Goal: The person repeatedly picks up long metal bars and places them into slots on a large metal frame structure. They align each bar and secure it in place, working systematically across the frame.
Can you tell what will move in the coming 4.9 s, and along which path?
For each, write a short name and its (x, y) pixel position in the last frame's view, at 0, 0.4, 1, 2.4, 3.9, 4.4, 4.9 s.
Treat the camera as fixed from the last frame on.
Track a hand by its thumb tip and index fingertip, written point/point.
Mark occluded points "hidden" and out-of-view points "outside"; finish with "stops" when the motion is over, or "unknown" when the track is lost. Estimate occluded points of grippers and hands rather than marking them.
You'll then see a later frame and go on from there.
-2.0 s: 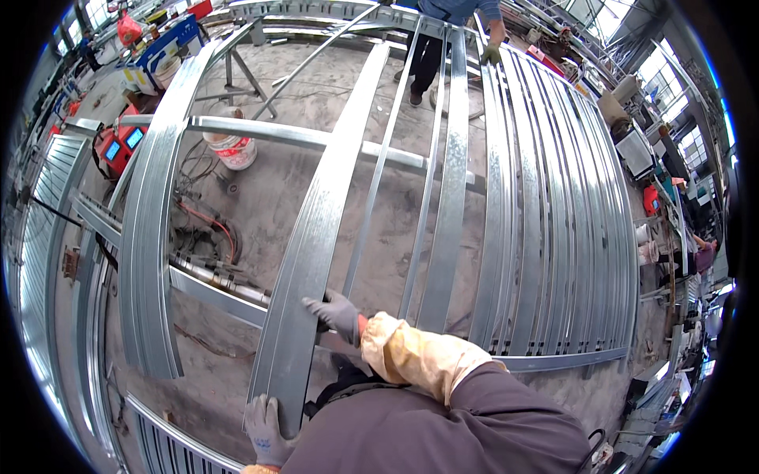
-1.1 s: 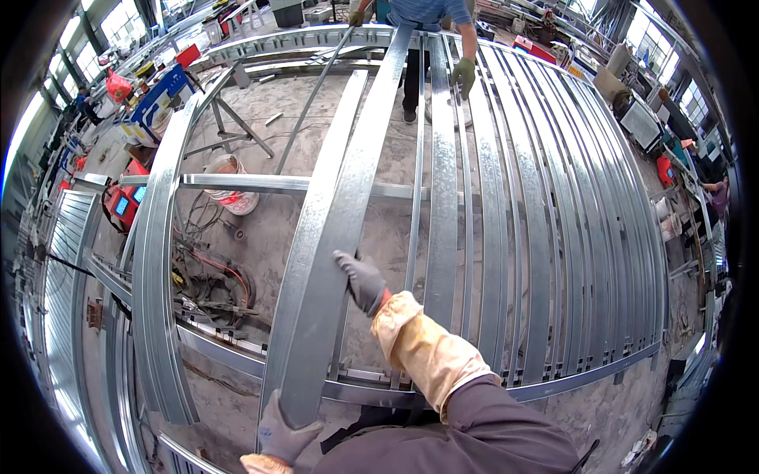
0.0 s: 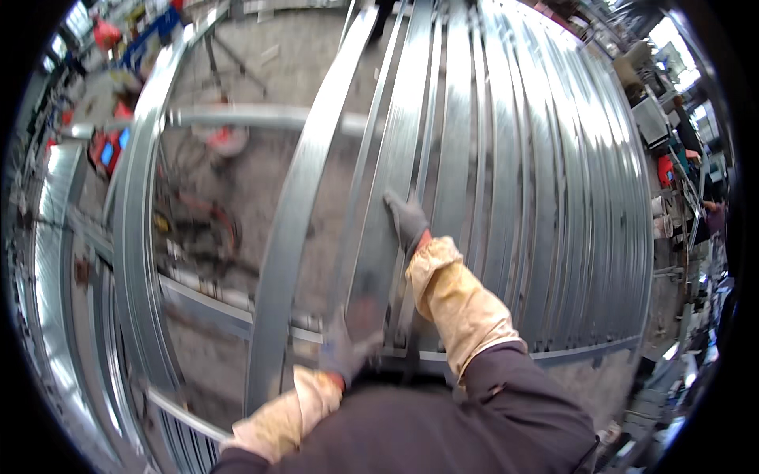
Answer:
wide galvanized steel bar: (395, 178) (402, 211) (409, 184) (413, 129) stops
wide galvanized steel bar: (302, 178) (302, 178) (289, 267) (309, 175) (275, 159) (312, 120) (348, 116)
left hand: (386, 338)/(354, 308) (296, 361)/(275, 333) (282, 396)/(249, 371) (273, 419)/(231, 393) (217, 421)/(192, 398) (255, 354)/(235, 314) (299, 330)/(273, 292)
right hand: (390, 195)/(396, 187) (381, 224)/(400, 214) (383, 214)/(413, 207) (293, 224)/(290, 230) (247, 223)/(240, 227) (308, 117)/(303, 122) (348, 104)/(340, 112)

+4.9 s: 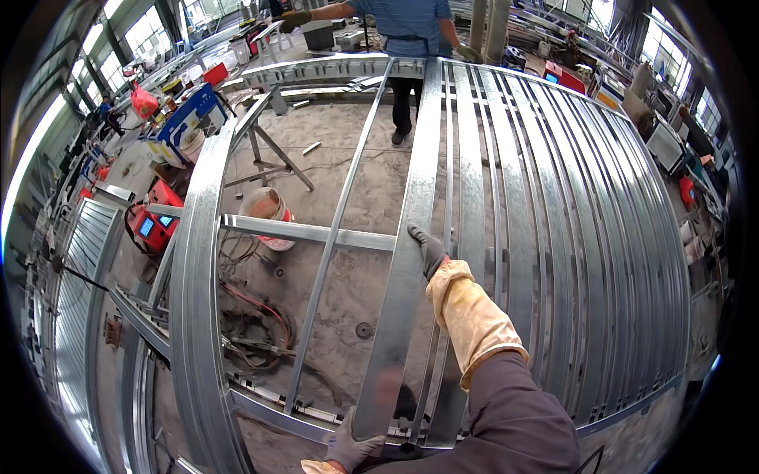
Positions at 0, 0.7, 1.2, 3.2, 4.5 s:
wide galvanized steel bar: (412, 237) (411, 228) (414, 245) (419, 276) (419, 276)
wide galvanized steel bar: hidden hidden hidden (373, 276) (350, 309)
left hand: (384, 439)/(356, 407) (385, 427)/(365, 403) (392, 421)/(375, 400) (363, 415)/(353, 398) (307, 446)/(296, 429)
right hand: (411, 226)/(403, 233) (402, 271)/(407, 261) (392, 345)/(412, 330) (362, 338)/(370, 323) (348, 322)/(369, 313)

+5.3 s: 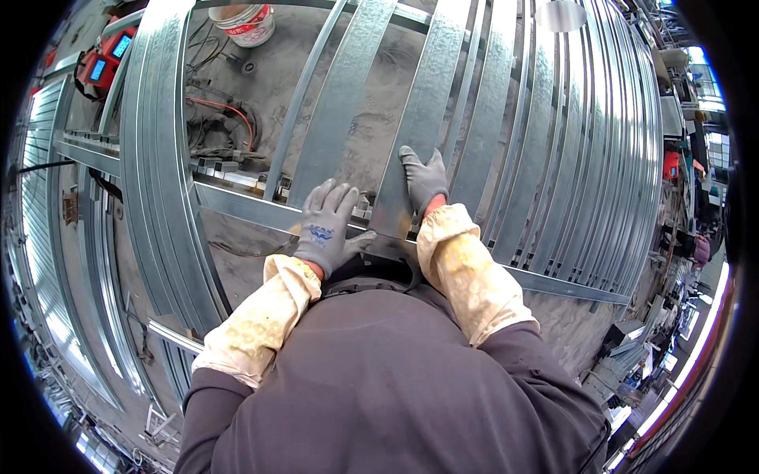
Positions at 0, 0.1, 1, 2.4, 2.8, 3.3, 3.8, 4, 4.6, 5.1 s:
wide galvanized steel bar: (425, 107) (419, 108) (441, 32) (447, 20) stops
grooved galvanized steel bar: hidden hidden hidden hidden (167, 138) (168, 112) (172, 99) (171, 98) (168, 87) (166, 109)
left hand: (371, 236)/(354, 189) (369, 233)/(350, 187) (338, 212)/(326, 181) (281, 238)/(250, 208) (237, 293)/(186, 270) (229, 306)/(193, 286) (233, 311)/(214, 299) (232, 313)/(220, 301) (232, 318)/(217, 298) (232, 326)/(220, 317)
right hand: (403, 149)/(419, 146) (398, 148)/(418, 144) (390, 138)/(430, 131) (403, 103)/(431, 85) (191, 212)/(211, 193) (188, 220)/(212, 197) (186, 227)/(217, 205) (186, 225)/(212, 206) (176, 120)/(180, 132) (179, 134)/(196, 121)

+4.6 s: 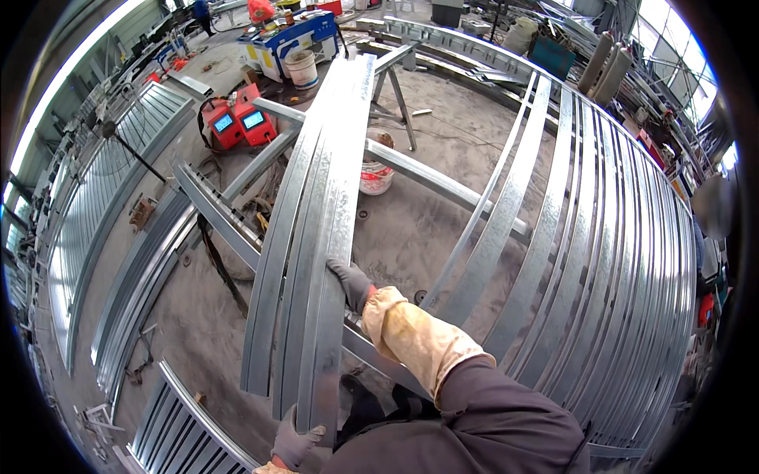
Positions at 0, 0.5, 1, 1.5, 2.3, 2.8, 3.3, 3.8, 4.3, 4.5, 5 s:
grooved galvanized steel bar: (338, 225) (328, 240) (344, 220) (381, 195) (474, 199) (468, 201) (469, 198) (455, 225) (441, 251) (446, 240) (450, 235)
left hand: (324, 427)/(309, 406) (316, 432)/(299, 420) (311, 444)/(292, 429) (329, 439)/(313, 421) (390, 353)/(382, 342) (386, 343)/(383, 338) (384, 335)/(380, 330) (386, 333)/(385, 329) (294, 438)/(280, 436) (305, 438)/(319, 432) (299, 424)/(299, 416)
right hand: (332, 255)/(324, 262) (323, 264)/(336, 258) (323, 272)/(334, 269) (361, 247)/(357, 243) (465, 210)/(469, 206) (456, 209)/(466, 207) (455, 208)/(464, 205) (443, 246)/(443, 240) (422, 272)/(420, 274) stops

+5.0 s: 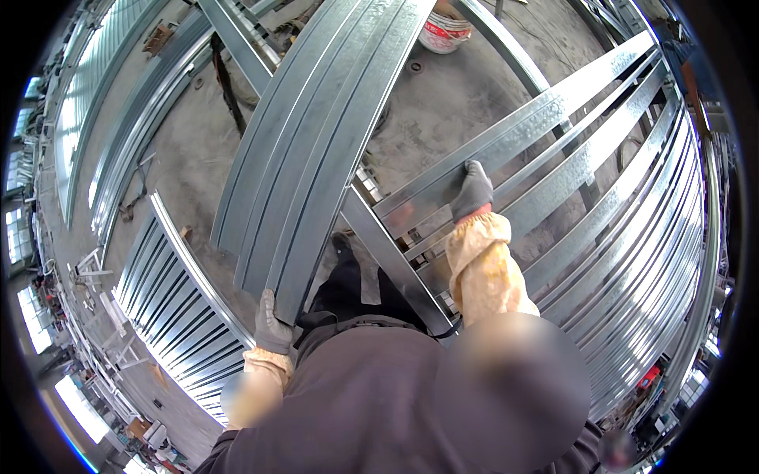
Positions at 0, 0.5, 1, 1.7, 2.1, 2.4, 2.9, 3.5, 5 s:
grooved galvanized steel bar: (512, 136) (558, 106) stops
grooved galvanized steel bar: (350, 130) (310, 96) (287, 49) outside outside outside outside (468, 4) (466, 113)
left hand: (273, 302)/(275, 289) (220, 244)/(228, 237) (187, 203)/(196, 201) (160, 185)/(155, 178) (187, 188)/(167, 156) (179, 186)/(159, 153) (166, 174)/(150, 151) (269, 108)/(285, 58) (233, 59)/(227, 26)
right hand: (467, 161)/(463, 163) (357, 108)/(381, 100) (293, 67)/(339, 57) (293, 19)/(299, 24) (283, 15)/(333, 16) (280, 16)/(317, 21) (294, 4)/(299, 14) (475, 2)/(481, 7) (487, 75)/(491, 91)

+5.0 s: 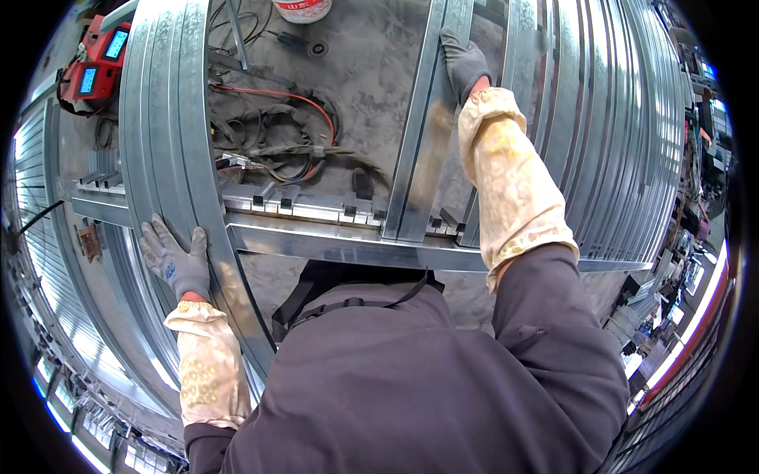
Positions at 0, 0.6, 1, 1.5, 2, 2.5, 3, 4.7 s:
grooved galvanized steel bar: (439, 77) outside (458, 1) stops
grooved galvanized steel bar: (196, 130) (196, 130) (196, 130) (206, 64) (196, 35) outside outside (362, 47)
left hand: (195, 232)/(153, 217) (214, 231)/(160, 218) unknown
right hand: (441, 34)/(446, 41) (433, 40)/(445, 48) (448, 42)/(465, 44) (216, 119)/(232, 118) (206, 100)/(223, 101) outside outside outside

